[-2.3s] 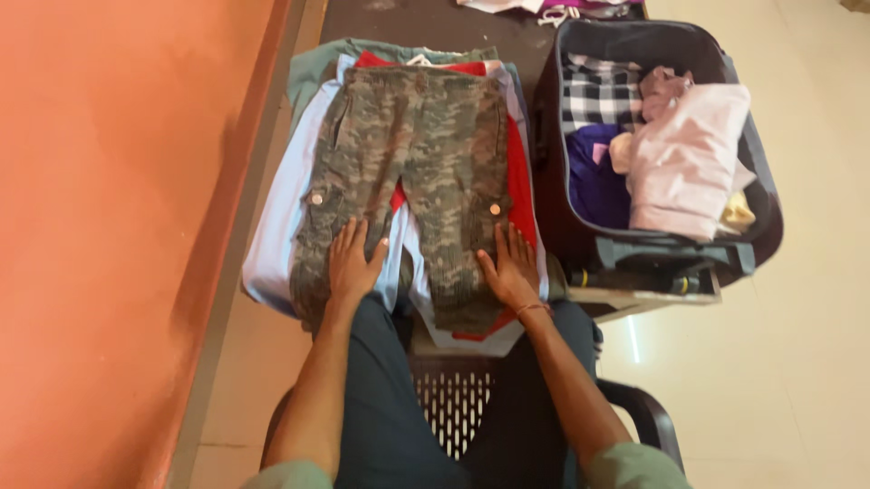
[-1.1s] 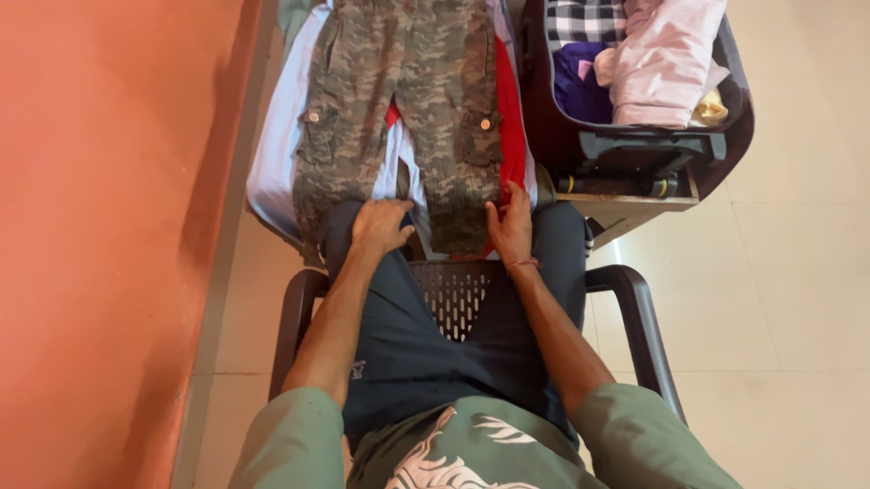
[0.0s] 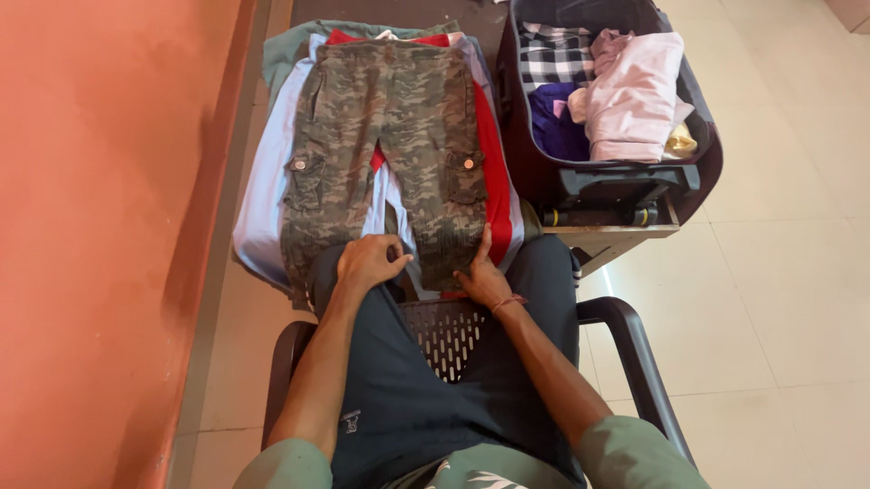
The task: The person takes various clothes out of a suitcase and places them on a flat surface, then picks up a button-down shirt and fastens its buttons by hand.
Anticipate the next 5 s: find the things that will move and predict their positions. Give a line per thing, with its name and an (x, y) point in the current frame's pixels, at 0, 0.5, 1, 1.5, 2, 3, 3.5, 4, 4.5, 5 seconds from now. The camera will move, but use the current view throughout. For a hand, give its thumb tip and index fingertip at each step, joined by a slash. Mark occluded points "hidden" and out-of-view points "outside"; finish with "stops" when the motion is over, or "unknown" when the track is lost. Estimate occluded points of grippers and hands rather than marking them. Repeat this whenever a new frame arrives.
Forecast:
black and white checked garment: (555, 57) (555, 57) (555, 57) (555, 57) (555, 57) (555, 57) (555, 57) (555, 57) (579, 13) (575, 31)
purple garment: (555, 122) (555, 122) (555, 122) (555, 122) (549, 107) (564, 74) (573, 40) stops
left hand: (409, 259)/(397, 258) (405, 248)/(393, 244) (398, 236)/(386, 227) (395, 234)/(383, 223) (397, 230)/(383, 219) (396, 229)/(384, 218) (396, 230)/(384, 219) (394, 232)/(383, 221) (393, 239)/(382, 226) (391, 241)/(381, 227)
right hand: (457, 272)/(495, 225) (464, 217)/(485, 189) (598, 126)/(648, 92) (559, 144)/(550, 111) (533, 172)/(520, 153) (545, 150)/(573, 148) (535, 180)/(518, 132) (517, 109)/(513, 90) (604, 42)/(601, 20) (581, 77)/(586, 60)

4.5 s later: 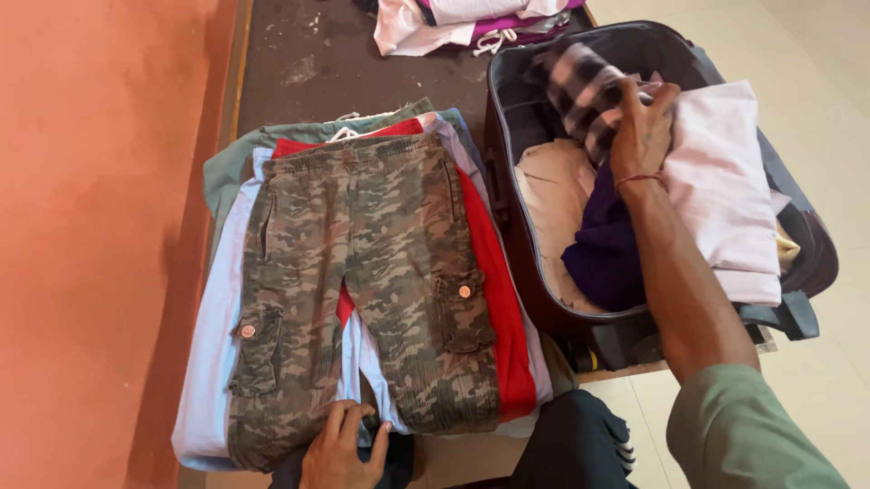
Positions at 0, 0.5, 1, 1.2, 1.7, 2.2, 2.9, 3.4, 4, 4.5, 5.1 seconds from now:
pale pink button-down shirt: (718, 183) (718, 183) (718, 183) (718, 183) (718, 183) (718, 183) (679, 190) (578, 236) (568, 305) stops
black and white checked garment: (587, 95) (584, 104) (558, 112) (560, 125) stops
yellow garment: (786, 246) (786, 246) (786, 246) (786, 246) (786, 246) (786, 246) (786, 246) (786, 246) (713, 197) (696, 219) (610, 256)
peach garment: (597, 185) (597, 185) (597, 185) (597, 185) (597, 185) (597, 185) (597, 185) (597, 185) (661, 208) (655, 221) (599, 287)
cream garment: (553, 211) (553, 211) (553, 211) (547, 246) (542, 258) (545, 247) (545, 247) hidden hidden hidden hidden
right hand: (627, 112)/(618, 87) (598, 143)/(601, 119) (552, 177)/(541, 141) (514, 215)/(503, 184) (508, 228)/(499, 194) (543, 218)/(534, 201) (632, 209)/(739, 159) (531, 217)/(527, 180) (650, 221)/(741, 199) (646, 224)/(697, 212) (584, 201)/(586, 208)

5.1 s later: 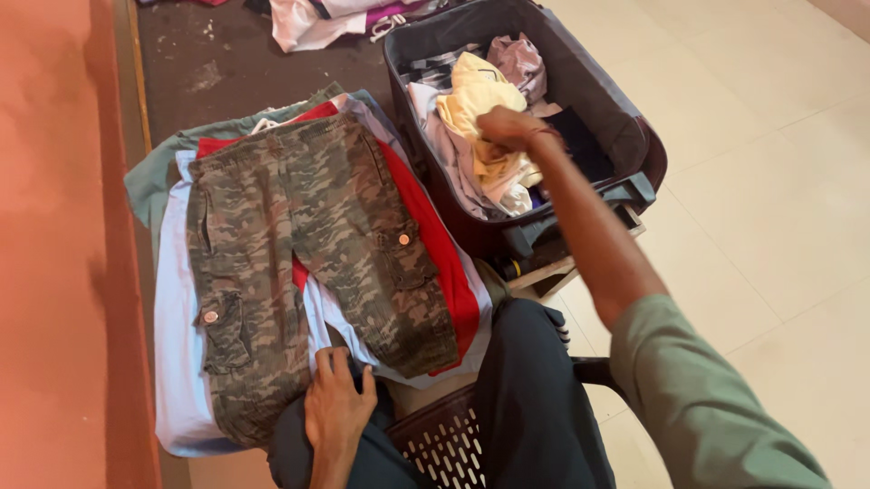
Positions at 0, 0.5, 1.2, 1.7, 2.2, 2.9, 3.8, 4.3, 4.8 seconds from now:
yellow garment: (483, 109) (503, 84) (503, 84) (503, 84) (503, 84) (503, 84) (502, 116) (479, 119) (559, 114)
peach garment: (500, 174) (512, 145) (512, 145) (512, 145) (512, 145) (512, 145) (496, 177) (482, 177) (510, 145)
navy garment with lettering: (578, 143) (562, 122) (558, 124) (520, 101) (533, 120) (558, 157) (558, 157) (558, 157) hidden
light pinkish-white garment: hidden hidden hidden (575, 143) (566, 121) (536, 136) (599, 173) stops
right hand: (489, 140)/(493, 148) (541, 140)/(579, 144) (545, 144)/(570, 144) (510, 117)/(532, 115) (561, 147)/(571, 152) (497, 136)/(515, 124) (492, 147)/(527, 117) (478, 142)/(498, 118) (565, 129)/(548, 125)

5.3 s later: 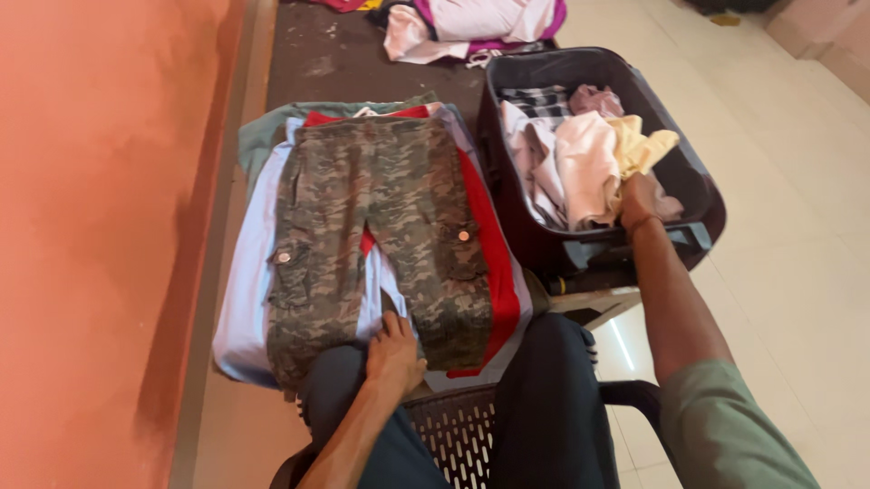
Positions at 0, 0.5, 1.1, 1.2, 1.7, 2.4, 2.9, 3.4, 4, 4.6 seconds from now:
pale pink button-down shirt: (533, 160) (533, 160) (533, 160) (533, 160) (540, 140) (541, 140) (545, 149) (542, 146) (533, 145) (535, 153)
left hand: (424, 364)/(398, 323) (431, 370)/(399, 319) (430, 377)/(399, 317) (430, 375)/(399, 317) (434, 371)/(407, 317) (431, 368)/(403, 318) (424, 363)/(403, 323) (419, 359)/(401, 323) (428, 353)/(400, 318) (393, 235)/(370, 200)
right hand: (633, 169)/(624, 169) (652, 155)/(635, 161) (612, 167)/(647, 144) (607, 154)/(629, 125) (536, 180)/(526, 159) (542, 188)/(524, 167) (532, 198)/(522, 175) (544, 193)/(540, 167) (536, 176)/(547, 158) (528, 182)/(564, 167)

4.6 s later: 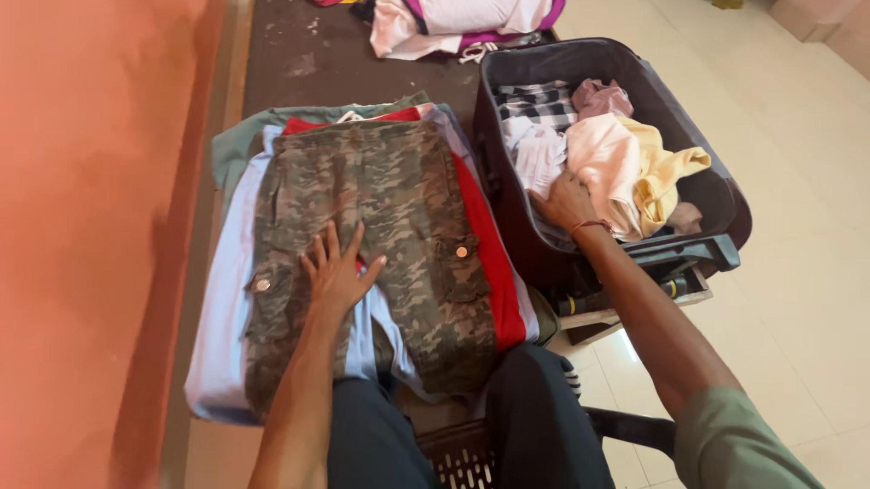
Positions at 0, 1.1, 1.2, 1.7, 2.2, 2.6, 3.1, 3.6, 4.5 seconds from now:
pale pink button-down shirt: (537, 160) (550, 160) (551, 150) (586, 80) (371, 158) (370, 187) (349, 161) (361, 169) (370, 170)
left hand: (383, 260)/(356, 221) (380, 262)/(360, 227) (380, 261)/(360, 227) (382, 261)/(363, 229) (384, 267)/(365, 235) (387, 263)/(367, 234) (388, 263)/(368, 236) (389, 264)/(369, 240) (356, 256)/(358, 247)
right hand: (529, 191)/(568, 173) (539, 168)/(562, 165) (548, 159)/(566, 152) (594, 69)/(596, 24) (411, 146)/(389, 119) (387, 169)/(371, 149) (339, 178)/(332, 163) (348, 204)/(359, 171) (357, 223)/(360, 189)

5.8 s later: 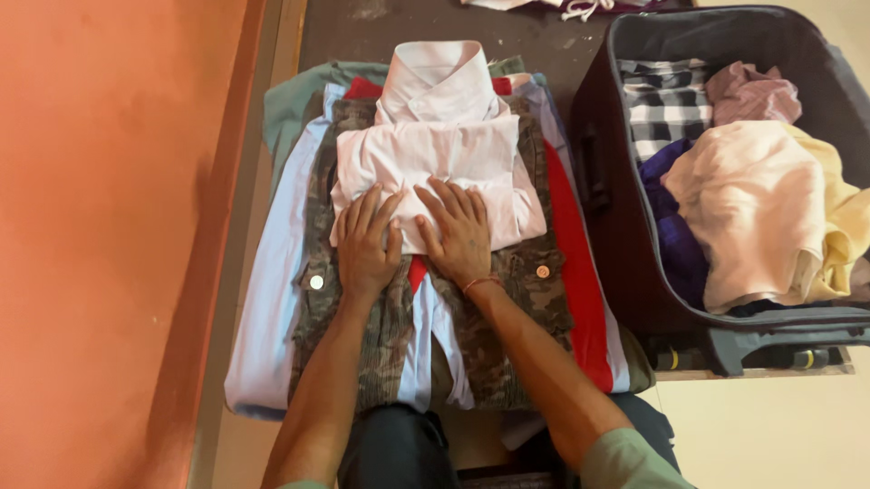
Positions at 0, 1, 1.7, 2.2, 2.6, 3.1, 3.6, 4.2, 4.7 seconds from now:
pale pink button-down shirt: (438, 160) (429, 165) (433, 163) (428, 167) (431, 148) (438, 139) (431, 145) (430, 146) (439, 172)
left hand: (395, 223)/(397, 192) (397, 224)/(395, 197) (400, 225)/(393, 199) (371, 255)/(383, 167) (361, 217)/(387, 159) (371, 181)/(390, 144) (391, 216)/(378, 171) (376, 184)/(391, 164) (392, 239)/(398, 212)
right hand: (419, 218)/(420, 187) (436, 161)/(444, 138) (449, 226)/(431, 194) (455, 258)/(451, 196) (480, 225)/(466, 175) (475, 209)/(468, 158) (459, 228)/(479, 167) (464, 198)/(461, 170) (504, 228)/(492, 204)

